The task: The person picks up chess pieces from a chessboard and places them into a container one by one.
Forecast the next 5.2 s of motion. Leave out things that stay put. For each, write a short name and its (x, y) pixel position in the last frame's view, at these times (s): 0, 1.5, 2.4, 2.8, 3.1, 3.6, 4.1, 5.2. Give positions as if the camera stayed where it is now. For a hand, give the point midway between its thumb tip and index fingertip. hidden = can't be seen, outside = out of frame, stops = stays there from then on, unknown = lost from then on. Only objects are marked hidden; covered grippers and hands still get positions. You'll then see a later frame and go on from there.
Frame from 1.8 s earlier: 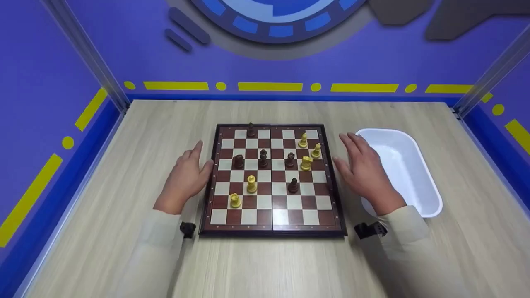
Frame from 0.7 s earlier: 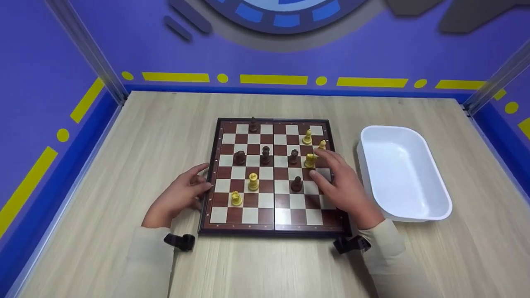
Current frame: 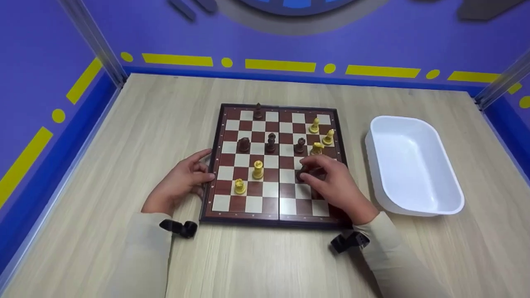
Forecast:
dark brown chess piece: (301, 175) (321, 165) (361, 151) (374, 148) (383, 147) (389, 149) (386, 159) hidden
right hand: (304, 172) (325, 162) (366, 147) (379, 144) (388, 144) (393, 146) (394, 147) (376, 142)

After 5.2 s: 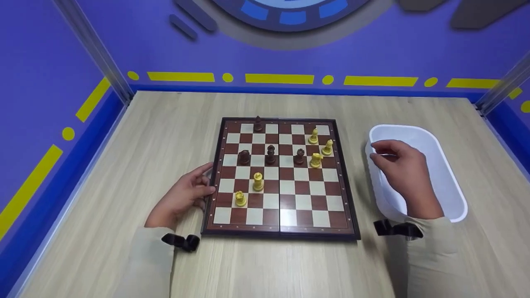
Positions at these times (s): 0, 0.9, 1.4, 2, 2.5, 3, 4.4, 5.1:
yellow chess knight: (316, 161) (316, 161) (316, 161) (315, 161) (315, 161) (315, 160) (348, 148) (367, 145)
right hand: (374, 152) (344, 149) (329, 154) (319, 158) (317, 159) (319, 156) (351, 144) (372, 142)

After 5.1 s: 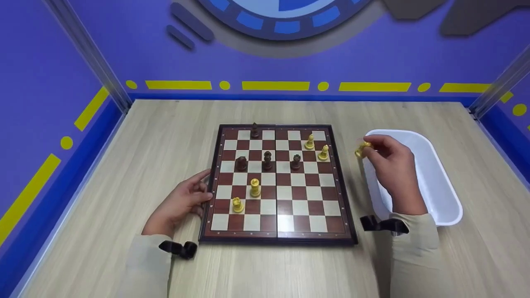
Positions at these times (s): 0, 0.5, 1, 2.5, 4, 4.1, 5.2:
yellow chess knight: (362, 150) (377, 149) (382, 152) hidden (393, 179) stops
right hand: (367, 146) (382, 145) (387, 149) (365, 146) (326, 152) (325, 152) (331, 150)

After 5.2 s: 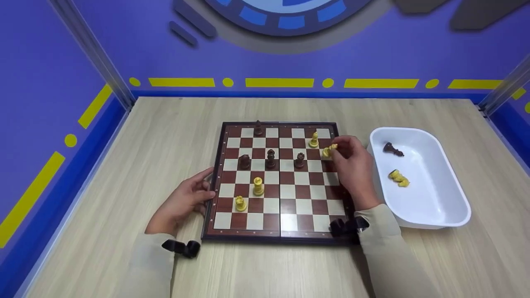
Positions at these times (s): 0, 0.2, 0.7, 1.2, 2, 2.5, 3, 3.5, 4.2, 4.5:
yellow chess bishop: (330, 151) (332, 149) (341, 145) (353, 144) (374, 142) (386, 141) (389, 145) (387, 167) (407, 160) (415, 158)
right hand: (336, 148) (336, 147) (347, 143) (358, 140) (378, 139) (392, 136) (394, 141) (393, 144) (380, 141) (371, 138)

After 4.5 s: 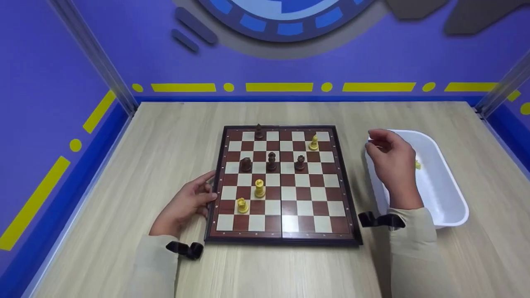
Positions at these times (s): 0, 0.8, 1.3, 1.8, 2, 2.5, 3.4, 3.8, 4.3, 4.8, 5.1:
yellow chess pawn: (314, 143) (314, 143) (314, 143) (313, 143) (313, 144) (314, 144) (320, 143) (323, 142) (331, 148) (332, 153) (340, 152)
right hand: (370, 140) (343, 132) (329, 131) (318, 137) (317, 139) (317, 140) (324, 140) (326, 140) (334, 146) (335, 150) (343, 149)

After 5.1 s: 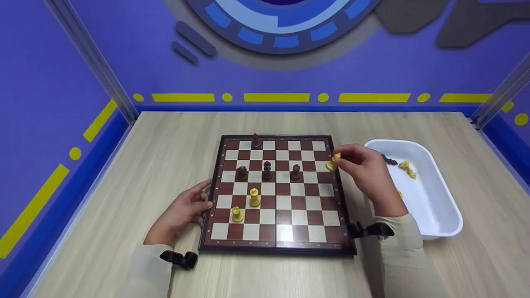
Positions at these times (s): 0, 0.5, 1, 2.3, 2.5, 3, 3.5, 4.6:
yellow chess pawn: (333, 162) (348, 162) (361, 160) (380, 161) (378, 176) hidden hidden (396, 181)
right hand: (337, 159) (352, 159) (366, 156) (383, 158) (383, 159) (375, 159) (365, 160) (337, 163)

